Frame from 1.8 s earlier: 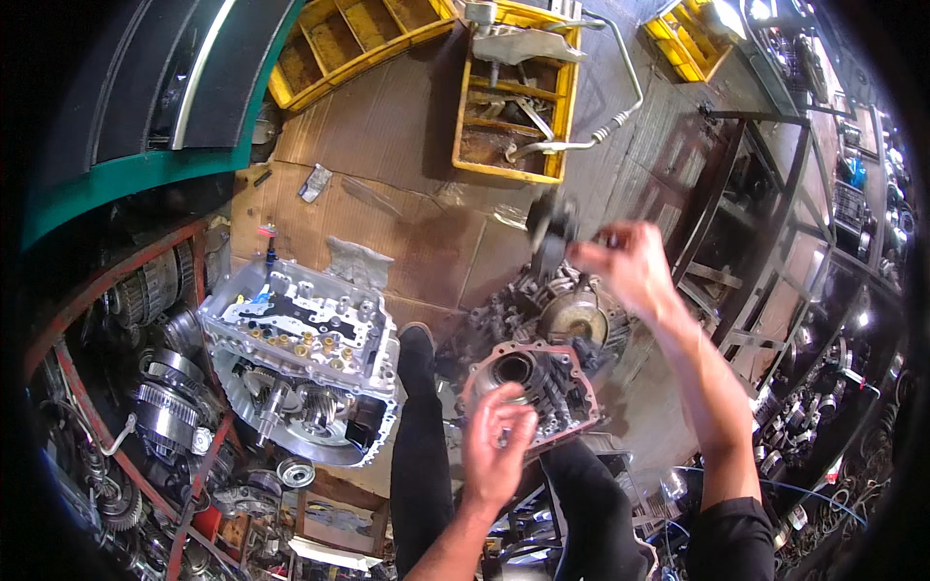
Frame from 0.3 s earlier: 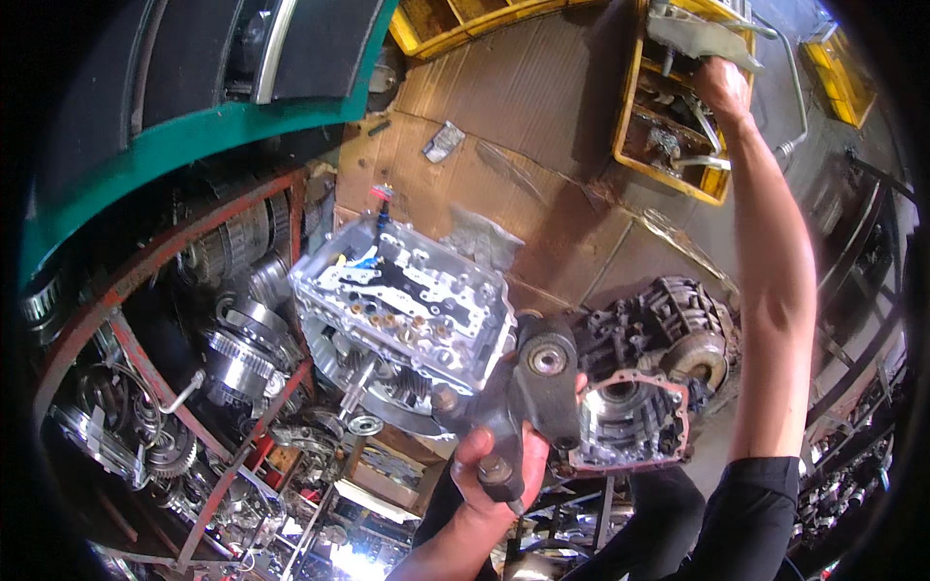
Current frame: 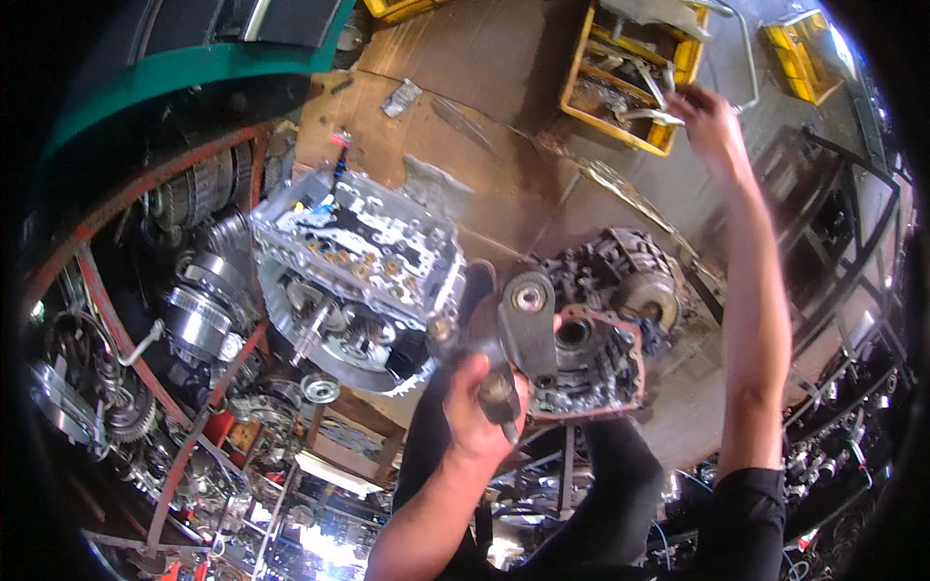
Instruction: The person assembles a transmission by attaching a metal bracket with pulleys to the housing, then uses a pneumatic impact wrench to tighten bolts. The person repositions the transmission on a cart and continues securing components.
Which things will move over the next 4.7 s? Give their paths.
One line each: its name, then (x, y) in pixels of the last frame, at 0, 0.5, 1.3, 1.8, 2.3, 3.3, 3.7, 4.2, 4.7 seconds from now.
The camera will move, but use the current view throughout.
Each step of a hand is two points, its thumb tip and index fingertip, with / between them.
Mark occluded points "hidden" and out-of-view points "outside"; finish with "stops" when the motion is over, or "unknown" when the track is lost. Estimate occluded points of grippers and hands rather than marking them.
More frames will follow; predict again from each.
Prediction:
dark metal mount bracket with round rubber bushing: (509, 341) (557, 383) (574, 414) outside outside outside outside outside outside
long steel bolt: (674, 96) (615, 441) (596, 446) hidden hidden hidden hidden hidden hidden
small bolt: hidden hidden hidden outside outside (515, 551) stops
left hand: (469, 358)/(507, 296) (537, 401)/(559, 347) (551, 449)/(577, 362) outside unknown
right hand: (670, 92)/(673, 93) (598, 442)/(604, 428) (594, 460)/(613, 435) outside outside (514, 552)/(515, 551) (513, 552)/(514, 550) (515, 554)/(515, 551) (523, 552)/(510, 545)

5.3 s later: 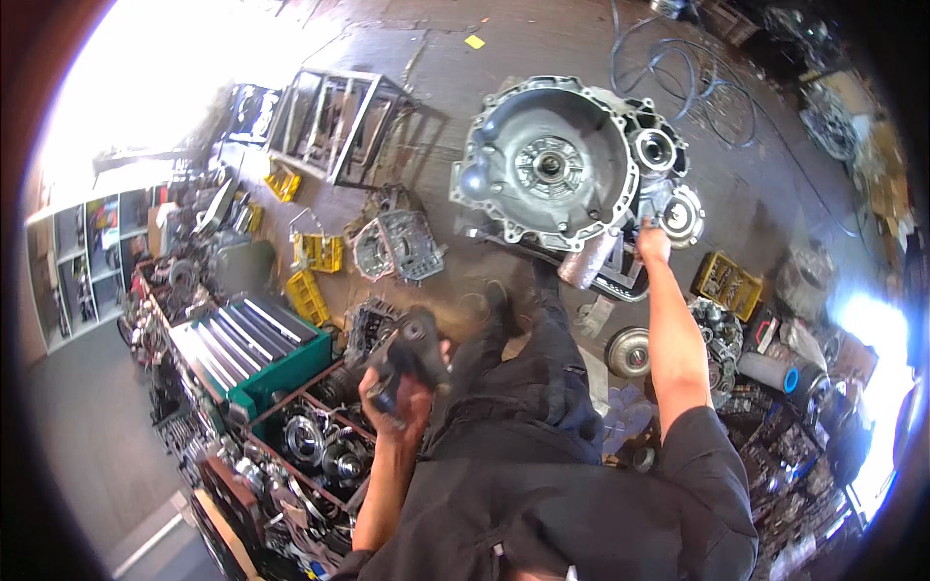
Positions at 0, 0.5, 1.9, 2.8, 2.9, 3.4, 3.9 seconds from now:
dark metal mount bracket with round rubber bushing: (405, 359) (467, 341) (780, 347) (856, 237) (859, 207) (837, 104) (820, 90)
long steel bolt: hidden (490, 382) (764, 385) (847, 261) (852, 229) (845, 130) (838, 111)
left hand: (365, 367)/(407, 330) (426, 348)/(476, 314) (788, 345)/(781, 324) (868, 225)/(862, 228) (868, 193)/(864, 197) (830, 88)/(824, 85) (822, 122)/(812, 112)
right hand: (643, 217)/(639, 242) (507, 392)/(523, 343) (786, 359)/(794, 327) (862, 243)/(858, 237) (864, 210)/(860, 205) (836, 88)/(829, 92) (818, 73)/(810, 71)

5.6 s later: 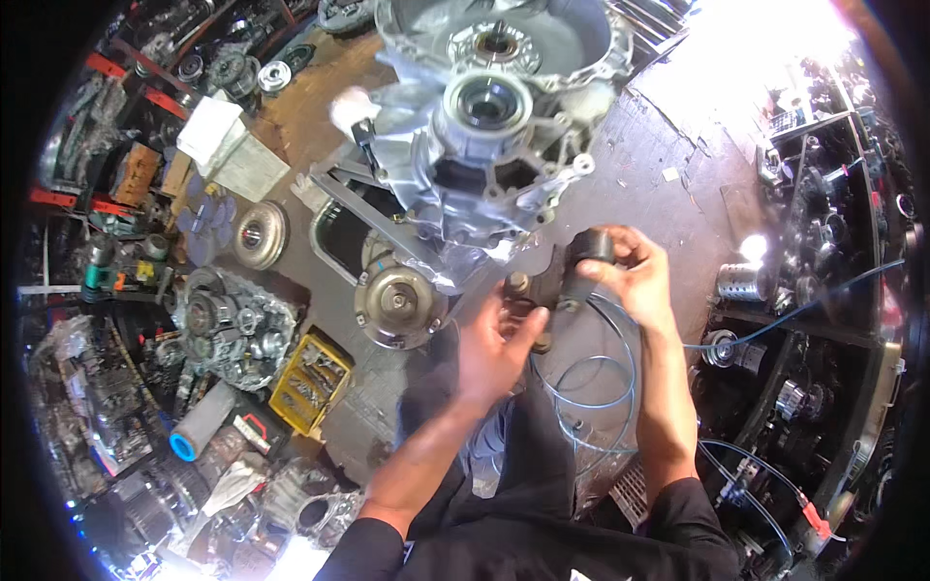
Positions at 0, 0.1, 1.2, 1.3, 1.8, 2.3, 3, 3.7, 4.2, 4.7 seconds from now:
dark metal mount bracket with round rubber bushing: (559, 279) (558, 275) (520, 278) (520, 284) (502, 300) (490, 308) (520, 295) (503, 306) (498, 300) (497, 280)
long steel bolt: (568, 306) (568, 303) (543, 299) (543, 302) hidden hidden hidden hidden hidden hidden
left hand: (538, 318)/(520, 290) (545, 315)/(522, 279) (481, 293)/(490, 264) (468, 285)/(495, 272) (444, 287)/(465, 285) (430, 307)/(447, 282) (450, 306)/(449, 259) (441, 309)/(449, 270) (437, 302)/(448, 277) (449, 283)/(474, 262)
right hand: (578, 273)/(589, 240) (578, 261)/(589, 230) (541, 266)/(568, 238) (534, 280)/(560, 251) (511, 325)/(552, 286) (508, 345)/(536, 280) (523, 326)/(536, 275) (524, 347)/(537, 284) (487, 350)/(525, 282) (468, 325)/(539, 258)

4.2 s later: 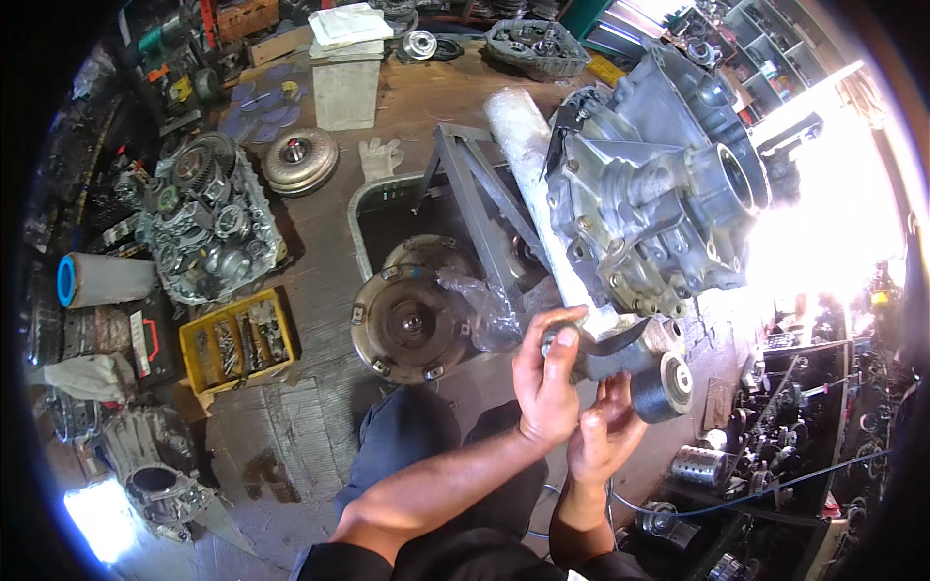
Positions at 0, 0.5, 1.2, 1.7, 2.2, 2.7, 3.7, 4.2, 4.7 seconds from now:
dark metal mount bracket with round rubber bushing: (632, 363) (641, 341) (662, 346) (627, 355) (593, 340) (588, 335) (687, 324) (702, 314) (702, 304)
left hand: (564, 332)/(579, 312) (564, 322)/(599, 316) (590, 324)/(619, 313) (562, 322)/(593, 314) (579, 351)/(590, 323) (533, 310)/(572, 298) (653, 309)/(655, 271) (669, 311)/(661, 274) (671, 306)/(661, 276)
right hand: (591, 417)/(644, 360) (592, 376)/(693, 336) (612, 371)/(713, 348) (591, 379)/(676, 350) (575, 385)/(633, 358) (573, 374)/(620, 346) (640, 331)/(655, 311) (650, 321)/(659, 304) (659, 324)/(662, 310)

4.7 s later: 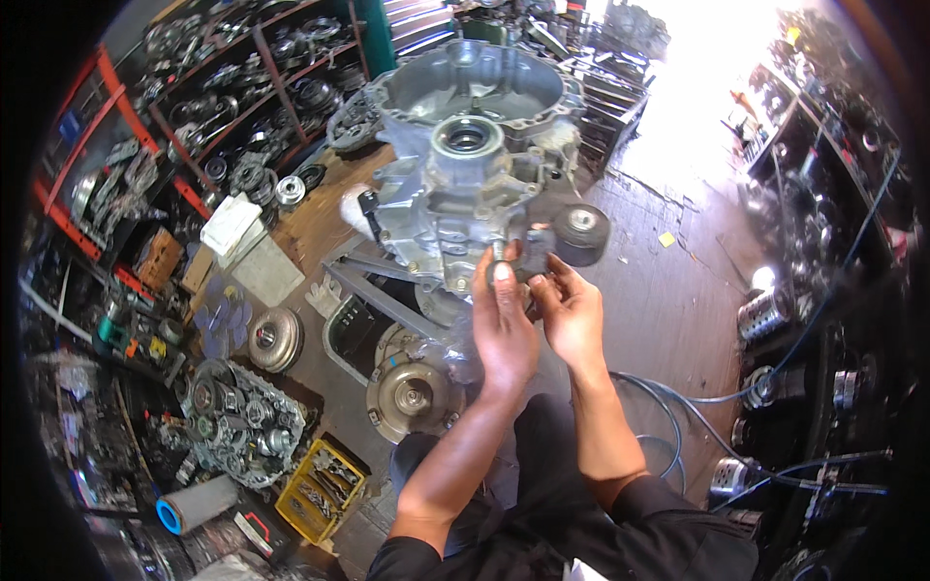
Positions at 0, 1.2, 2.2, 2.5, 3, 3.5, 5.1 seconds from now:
dark metal mount bracket with round rubber bushing: (552, 235) (540, 238) (535, 229) (516, 220) (516, 215) (536, 225) (521, 239)
left hand: (498, 274)/(494, 251) (530, 277)/(511, 222) (521, 250)/(503, 196) (512, 242)/(489, 197) (513, 247)/(499, 202) (534, 248)/(507, 220) (523, 243)/(511, 215)
right hand: (535, 279)/(537, 264) (519, 280)/(519, 272) (508, 284)/(529, 274) (511, 281)/(510, 289) (501, 279)/(506, 288) (498, 288)/(467, 310) (501, 284)/(473, 296)

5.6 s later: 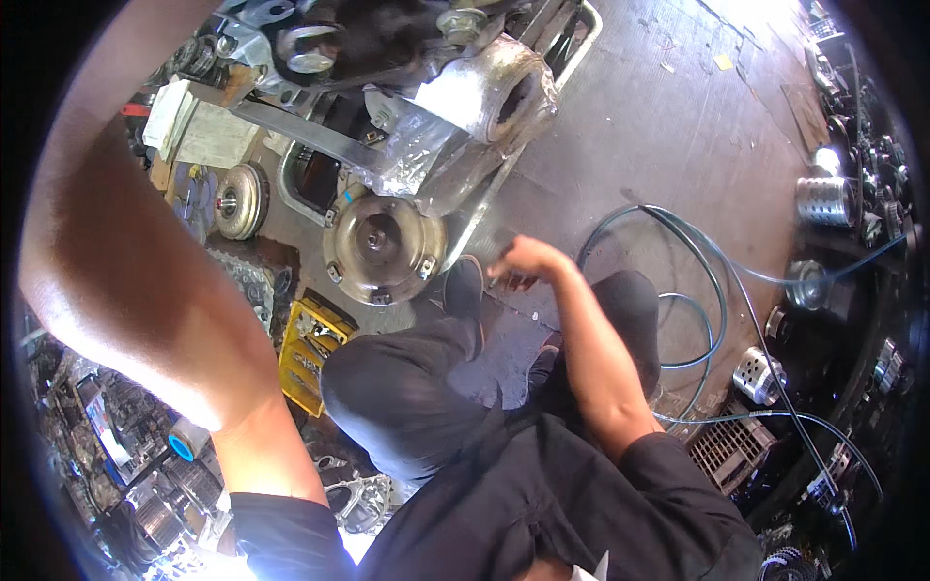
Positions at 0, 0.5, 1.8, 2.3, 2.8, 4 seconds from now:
dark metal mount bracket with round rubber bushing: (385, 36) outside outside outside outside outside
left hand: outside outside outside outside outside (301, 54)/(273, 57)
right hand: (491, 274)/(500, 279) (489, 259)/(509, 254) unknown

